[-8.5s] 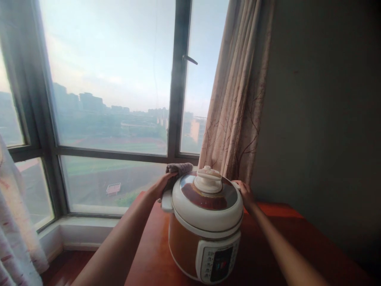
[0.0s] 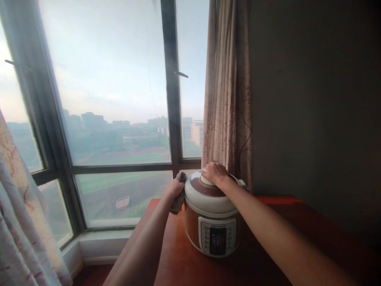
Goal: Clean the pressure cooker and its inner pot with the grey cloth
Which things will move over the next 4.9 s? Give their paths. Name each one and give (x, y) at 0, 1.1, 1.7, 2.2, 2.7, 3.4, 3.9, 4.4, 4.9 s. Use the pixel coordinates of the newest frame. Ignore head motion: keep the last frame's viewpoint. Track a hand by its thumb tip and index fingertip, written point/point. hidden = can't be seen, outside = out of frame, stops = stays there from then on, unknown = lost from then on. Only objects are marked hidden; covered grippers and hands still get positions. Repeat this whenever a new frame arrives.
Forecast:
grey cloth: hidden (179, 194) (179, 194) (180, 194) (180, 194) (180, 193) (187, 189) (190, 178) (191, 172)
brown and white pressure cooker body: hidden (214, 224) (214, 223) (215, 223) (215, 223) (215, 224) (215, 224) (213, 215) (212, 205)
round white-rimmed cooker lid: (211, 188) (257, 180) (288, 205) (294, 238) (292, 247) stops
dark metal inner pot: hidden (214, 189) (214, 189) (214, 189) (214, 189) (214, 189) (215, 189) (214, 183) (212, 176)
right hand: (201, 170)/(207, 170) (247, 158)/(251, 161) (275, 179)/(280, 185) (275, 208)/(281, 211) (273, 219)/(278, 220) (239, 181)/(240, 186) (236, 190)/(238, 192) (234, 184)/(235, 185) (226, 176)/(230, 176)

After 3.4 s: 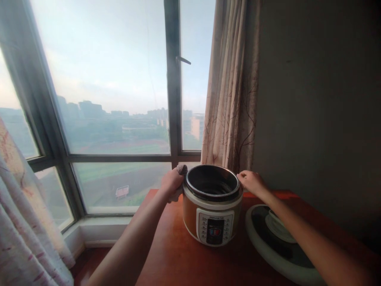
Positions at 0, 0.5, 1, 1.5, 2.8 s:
grey cloth: (178, 184) (185, 181) (188, 170) (189, 164) hidden
brown and white pressure cooker body: (212, 214) (212, 214) (210, 207) (209, 197) (209, 204)
dark metal inner pot: (213, 181) (213, 182) (212, 176) (210, 169) (215, 172)
left hand: (183, 176)/(182, 176) (193, 182)/(188, 176) (189, 173)/(189, 170) (191, 166)/(189, 163) unknown
right hand: (238, 175)/(238, 179) (235, 183)/(237, 186) (232, 177)/(233, 179) (225, 169)/(228, 169) (244, 168)/(241, 164)

